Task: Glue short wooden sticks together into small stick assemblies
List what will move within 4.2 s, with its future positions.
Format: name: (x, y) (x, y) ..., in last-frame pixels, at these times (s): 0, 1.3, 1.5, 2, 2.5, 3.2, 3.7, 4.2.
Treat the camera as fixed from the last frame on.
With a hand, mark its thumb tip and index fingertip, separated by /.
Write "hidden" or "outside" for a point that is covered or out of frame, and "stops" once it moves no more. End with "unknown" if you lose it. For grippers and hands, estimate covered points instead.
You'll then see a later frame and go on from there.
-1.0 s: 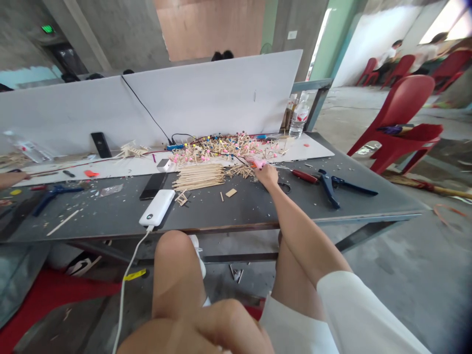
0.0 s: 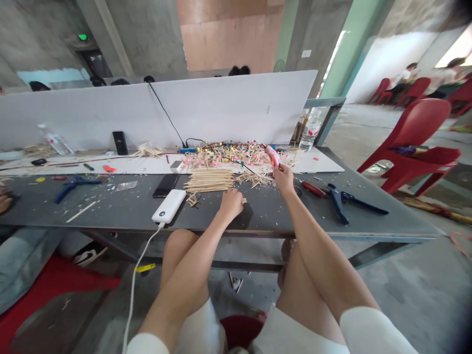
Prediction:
pink hot glue gun: (273, 157) (326, 166) (316, 167) (302, 164) (315, 166) (306, 165) (324, 170) (378, 171)
left hand: (242, 201)/(242, 202) (258, 187)/(260, 190) (274, 190)/(281, 186) (279, 193)/(278, 196) (248, 175)/(250, 169) (286, 202)/(291, 201) (282, 202)/(282, 201) (279, 200)/(276, 194)
right hand: (273, 166)/(271, 167) (311, 167)/(313, 170) (301, 172)/(305, 174) (284, 174)/(291, 176) (298, 174)/(306, 176) (291, 175)/(297, 177) (311, 182)/(316, 179) (359, 190)/(368, 178)

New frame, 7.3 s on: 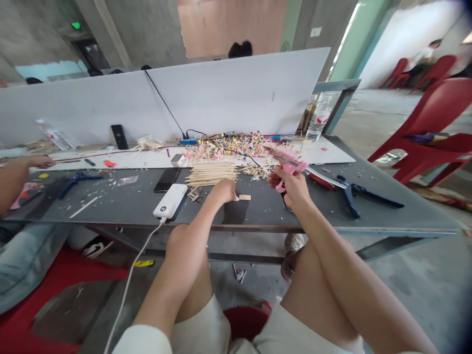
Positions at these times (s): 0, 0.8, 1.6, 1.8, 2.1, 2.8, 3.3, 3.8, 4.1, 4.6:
pink hot glue gun: (288, 163) (279, 174) (283, 171) (297, 168) (299, 172) (298, 172) (298, 172) (298, 172) (303, 169) (292, 168)
short wooden stick: (235, 194) hidden (250, 182) (242, 174) (242, 170) (242, 169) (242, 169) (242, 169) (240, 168) (233, 166)
left hand: (237, 199)/(233, 195) (263, 191)/(260, 177) (252, 182)/(252, 186) (249, 174)/(245, 180) (248, 170)/(244, 176) (248, 170)/(244, 177) (248, 170)/(244, 176) (248, 170)/(244, 177) (246, 168)/(242, 176) (240, 165)/(237, 172)
right hand: (273, 168)/(276, 171) (259, 183)/(265, 181) (266, 174)/(268, 179) (278, 171)/(280, 175) (278, 180)/(282, 181) (278, 182)/(292, 188) (282, 184)/(293, 188) (281, 184)/(291, 187) (283, 176)/(292, 180) (283, 169)/(289, 170)

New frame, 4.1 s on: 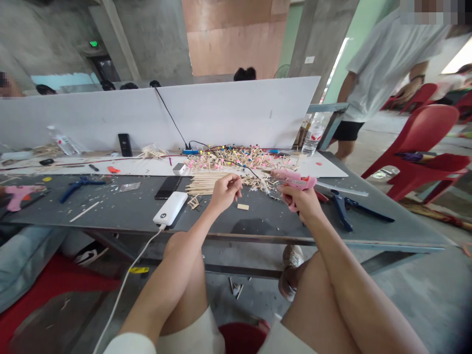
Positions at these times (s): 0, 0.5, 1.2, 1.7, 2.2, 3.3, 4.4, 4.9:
pink hot glue gun: (296, 182) (288, 181) (279, 180) stops
short wooden stick: (239, 179) (233, 177) (233, 181) hidden hidden hidden (244, 202) (245, 202)
left hand: (245, 179)/(241, 186) (240, 176)/(237, 182) (234, 181)/(236, 184) (235, 192)/(240, 195) (237, 197)/(244, 199) (241, 198)/(245, 199) unknown
right hand: (279, 188)/(287, 191) (280, 181)/(286, 182) (280, 172)/(278, 171) (245, 194)/(239, 195) (242, 199)/(241, 198) (247, 203)/(244, 201) (244, 196)/(242, 201) (243, 196)/(242, 201)

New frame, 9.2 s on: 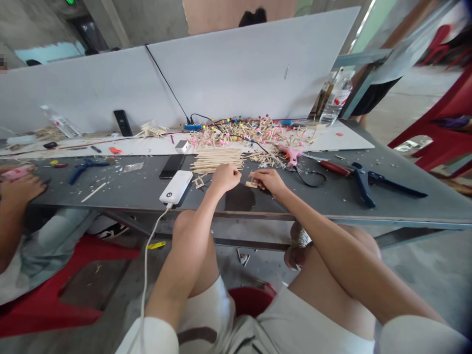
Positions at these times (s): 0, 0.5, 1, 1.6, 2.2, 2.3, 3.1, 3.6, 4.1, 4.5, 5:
left hand: (236, 174)/(237, 182) (236, 173)/(241, 177) (241, 175)/(242, 178) (244, 172)/(245, 175) (241, 167)/(244, 171) (242, 167)/(245, 170) (243, 161)/(241, 171) (250, 165)/(247, 170) (255, 167)/(249, 174) stops
right hand: (250, 174)/(250, 178) (249, 173)/(249, 178) (250, 173)/(249, 178) (250, 173)/(249, 178) (250, 173)/(249, 178) (250, 173)/(249, 178) (251, 174)/(249, 178) (255, 168)/(252, 169) stops

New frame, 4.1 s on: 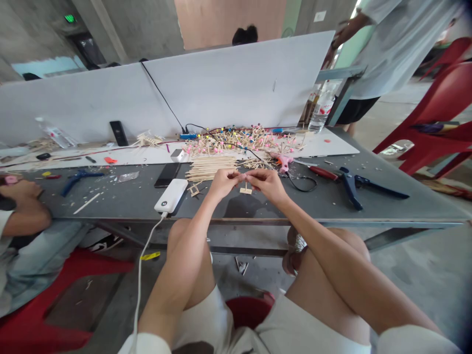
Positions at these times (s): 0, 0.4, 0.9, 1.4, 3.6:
left hand: (247, 175)/(242, 181) (248, 176)/(241, 183) (249, 175)/(242, 183) (249, 175)/(242, 183) (225, 146)/(226, 151)
right hand: (247, 177)/(243, 177) (248, 177)/(246, 180) (249, 175)/(249, 179) (250, 171)/(252, 178) (250, 174)/(254, 178)

